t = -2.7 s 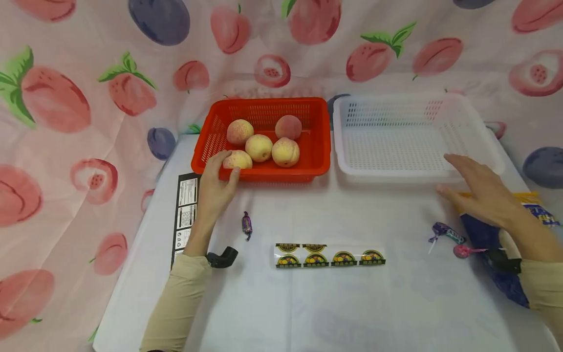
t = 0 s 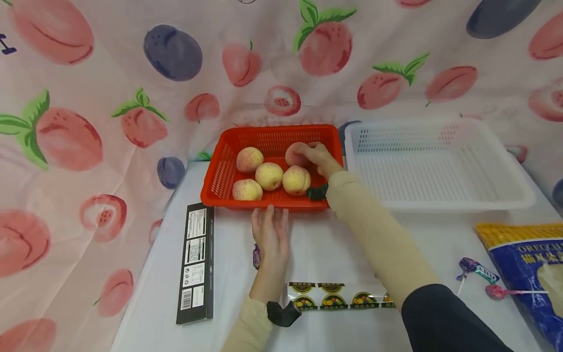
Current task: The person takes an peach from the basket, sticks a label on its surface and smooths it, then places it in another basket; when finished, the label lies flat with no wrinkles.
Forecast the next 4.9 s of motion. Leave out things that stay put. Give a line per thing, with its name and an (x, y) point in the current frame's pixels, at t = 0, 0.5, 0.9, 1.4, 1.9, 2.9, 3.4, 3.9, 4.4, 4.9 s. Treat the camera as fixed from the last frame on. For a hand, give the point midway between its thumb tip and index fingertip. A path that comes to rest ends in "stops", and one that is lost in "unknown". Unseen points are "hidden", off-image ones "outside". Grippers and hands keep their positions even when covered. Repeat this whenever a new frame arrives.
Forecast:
pink-red peach: (298, 154) (298, 154) (300, 149) (316, 156) (343, 185) (358, 238) stops
curled white sticker sheet: (346, 296) (346, 296) (346, 296) (346, 296) (346, 296) (346, 296) (348, 297) (358, 273) (354, 273) (353, 284)
black and yellow fruit label: (331, 286) (331, 286) (331, 286) (331, 286) (331, 286) (331, 286) (335, 287) (324, 266) (323, 270) (324, 277)
left hand: (268, 204) (269, 205) (269, 205) (270, 204) (270, 204) (328, 266) (327, 287) (325, 270) stops
right hand: (303, 147) (301, 147) (300, 138) (316, 143) (345, 170) (355, 226) (360, 226) (353, 254) (341, 267) (341, 274)

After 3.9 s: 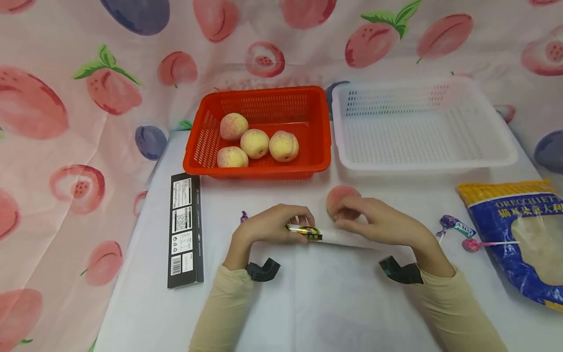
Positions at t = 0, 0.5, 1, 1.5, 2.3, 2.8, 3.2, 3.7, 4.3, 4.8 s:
curled white sticker sheet: (341, 238) (338, 237) (336, 248) (325, 254) (332, 279) stops
black and yellow fruit label: (309, 233) (308, 236) (308, 242) (307, 243) (315, 223) (326, 219) (333, 210) (343, 213) (344, 211) (346, 216)
left hand: (311, 236) (313, 231) (312, 235) (312, 236) (316, 221) (326, 215) (331, 208) (340, 206) (343, 199) (345, 200)
right hand: (337, 220) (326, 233) (326, 239) (325, 243) (330, 232) (338, 226) (345, 219) (356, 217) (351, 198) (353, 200)

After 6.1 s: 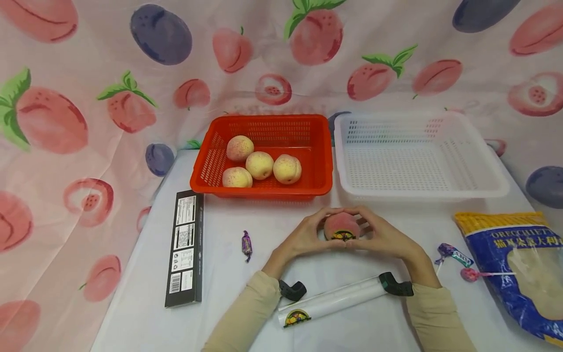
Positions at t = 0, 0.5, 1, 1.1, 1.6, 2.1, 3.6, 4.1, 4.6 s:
pink-red peach: (341, 228) (336, 228) (335, 224) (335, 225) (336, 225) (335, 226) (336, 230) (349, 192) (385, 146)
black and yellow fruit label: (344, 236) (338, 233) (335, 223) (335, 225) (334, 225) (335, 228) (342, 237) (355, 199) (392, 150)
left hand: (343, 228) (335, 219) (338, 219) (339, 221) (339, 219) (337, 221) (339, 224) (350, 185) (388, 137)
right hand: (347, 228) (341, 226) (341, 220) (341, 220) (338, 216) (340, 221) (447, 190) stops

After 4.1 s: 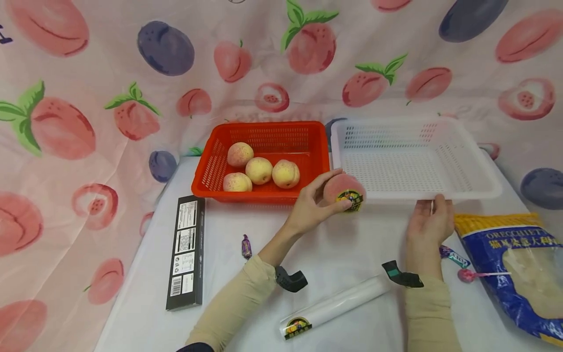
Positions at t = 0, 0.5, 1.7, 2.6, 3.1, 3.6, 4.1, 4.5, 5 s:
pink-red peach: (344, 194) (379, 149) (414, 151) (403, 153) stops
black and yellow fruit label: (350, 200) (385, 153) (420, 154) (409, 155) stops
left hand: (345, 187) (381, 141) (417, 144) (406, 139) (386, 135) (312, 189) (254, 203) (254, 197) (254, 195)
right hand: (444, 192) (445, 193) (442, 195) (443, 194) (440, 192) (458, 195) (397, 169) (336, 149) (297, 143)

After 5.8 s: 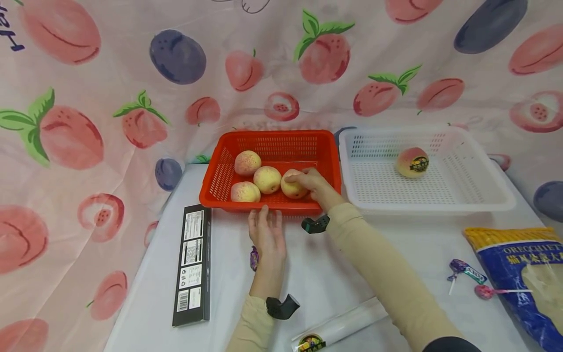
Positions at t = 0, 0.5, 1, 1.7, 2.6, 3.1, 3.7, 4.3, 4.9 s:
yellow-pink peach: (294, 184) (294, 180) (296, 175) (325, 192) (353, 233) stops
curled white sticker sheet: (348, 324) (348, 324) (348, 324) (348, 324) (348, 324) (348, 324) (352, 305) (362, 296) (358, 286)
black and yellow fruit label: (311, 344) (311, 344) (311, 344) (311, 344) (311, 344) (311, 344) (309, 313) (318, 295) (314, 297)
left hand: (264, 204) (264, 204) (265, 205) (265, 204) (269, 207) (318, 289) (317, 296) (324, 282) (323, 291)
right hand: (295, 176) (295, 171) (299, 166) (331, 183) (358, 231) (358, 233) (361, 234) (337, 291) (334, 285)

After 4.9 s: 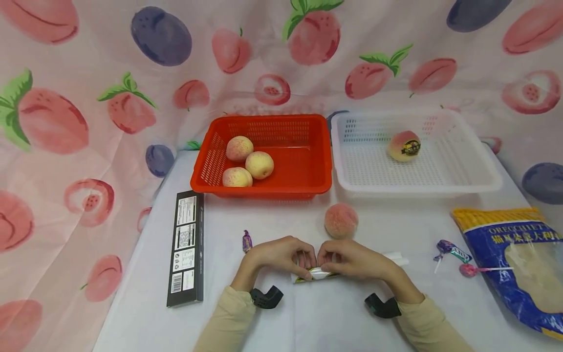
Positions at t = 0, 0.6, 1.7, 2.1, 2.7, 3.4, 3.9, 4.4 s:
curled white sticker sheet: (347, 269) (348, 266) (355, 263) (354, 262) (351, 261) (342, 274) (343, 286) (343, 286)
black and yellow fruit label: (304, 280) (313, 276) (321, 242) (321, 244) (318, 242) (313, 230) (320, 237) (333, 234)
left hand: (313, 274) (311, 274) (319, 244) (321, 237) (318, 235) (309, 228) (318, 232) (334, 229)
right hand: (323, 268) (326, 268) (336, 246) (333, 245) (330, 244) (321, 262) (337, 247) (345, 238)

